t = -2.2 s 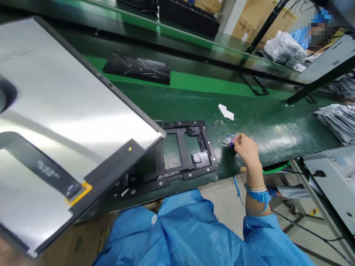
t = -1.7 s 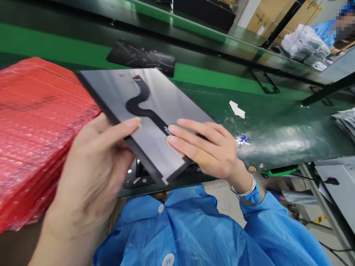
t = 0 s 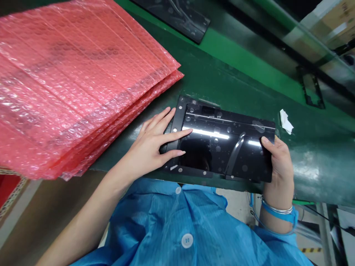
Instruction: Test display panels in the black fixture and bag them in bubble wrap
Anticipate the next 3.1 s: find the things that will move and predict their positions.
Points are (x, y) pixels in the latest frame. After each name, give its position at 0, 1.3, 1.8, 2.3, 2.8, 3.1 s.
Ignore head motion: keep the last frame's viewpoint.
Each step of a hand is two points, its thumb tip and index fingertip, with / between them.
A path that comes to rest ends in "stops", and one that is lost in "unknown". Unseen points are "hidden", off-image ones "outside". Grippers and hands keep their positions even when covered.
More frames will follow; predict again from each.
display panel with flex cable: (227, 146) (221, 140) (231, 143) (238, 143) (252, 147) (252, 113)
left hand: (183, 151)/(190, 131) (246, 177)/(254, 162) (251, 162)/(256, 153) (242, 120)/(238, 104) (215, 86)/(197, 102) (196, 52)/(181, 74)
right hand: (260, 137)/(260, 134) (249, 122)/(261, 129) (248, 120)/(263, 128) (257, 120)/(259, 125) (278, 114)/(260, 130) (276, 125)/(252, 128)

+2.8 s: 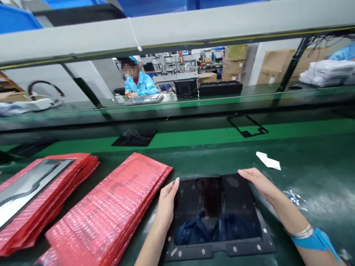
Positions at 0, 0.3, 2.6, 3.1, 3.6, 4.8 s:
display panel with flex cable: (215, 209) (199, 188) (165, 150) stops
display panel with flex cable: hidden hidden (146, 169) (146, 169) (123, 198) (169, 210)
pink bubble wrap bag: (111, 211) (111, 211) hidden hidden outside hidden
thin black plastic frame: (247, 126) (247, 126) (212, 211) (211, 218) (221, 194) (221, 194)
left hand: (181, 179)/(181, 186) (165, 174)/(167, 178) unknown
right hand: (236, 170)/(241, 183) (232, 182)/(230, 186) (257, 229)/(242, 214) (259, 237)/(244, 230) (244, 240)/(235, 223) (210, 205)/(207, 203)

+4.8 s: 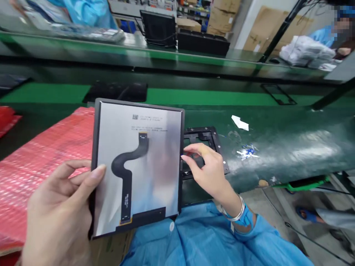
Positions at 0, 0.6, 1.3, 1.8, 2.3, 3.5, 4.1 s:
display panel with flex cable: (138, 167) (153, 157) (167, 148) (203, 151) (202, 155) (202, 154) (193, 158)
right hand: (185, 156)/(181, 155) (233, 145)/(234, 148) (187, 163)/(176, 160) (211, 135)/(214, 134) (209, 140)/(212, 139) (205, 139)/(208, 137) (207, 134)/(219, 143)

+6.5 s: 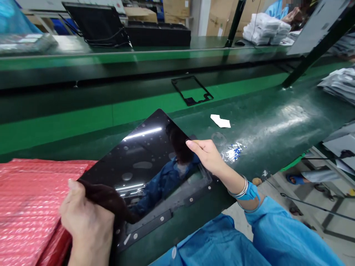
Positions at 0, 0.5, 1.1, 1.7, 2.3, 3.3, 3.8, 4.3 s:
display panel with flex cable: (143, 166) (130, 175) (64, 188) outside outside stops
pink bubble wrap bag: (30, 207) (30, 207) (30, 207) (30, 207) (30, 207) outside hidden hidden
thin black plastic frame: (192, 90) (192, 90) (192, 90) (192, 90) (149, 105) (165, 194) (170, 187) (170, 187)
right hand: (187, 140)/(202, 153) (186, 141)/(193, 152) (187, 136)/(192, 140) (114, 108)/(117, 113) (149, 118)/(151, 110) (207, 192)/(190, 193) (195, 178)/(186, 176) (201, 167)/(195, 166)

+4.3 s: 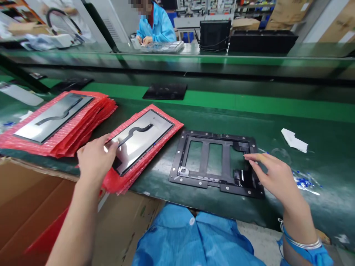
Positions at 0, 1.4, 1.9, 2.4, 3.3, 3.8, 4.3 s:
display panel with flex cable: (138, 140) (174, 161) (179, 156) (183, 150) (230, 160) (223, 160) (224, 159)
right hand: (252, 161)/(244, 158) (221, 154)/(217, 153) (281, 165)/(279, 171) (250, 182)/(248, 170) (252, 153)/(254, 149) (245, 153)/(249, 148) (240, 150)/(247, 147)

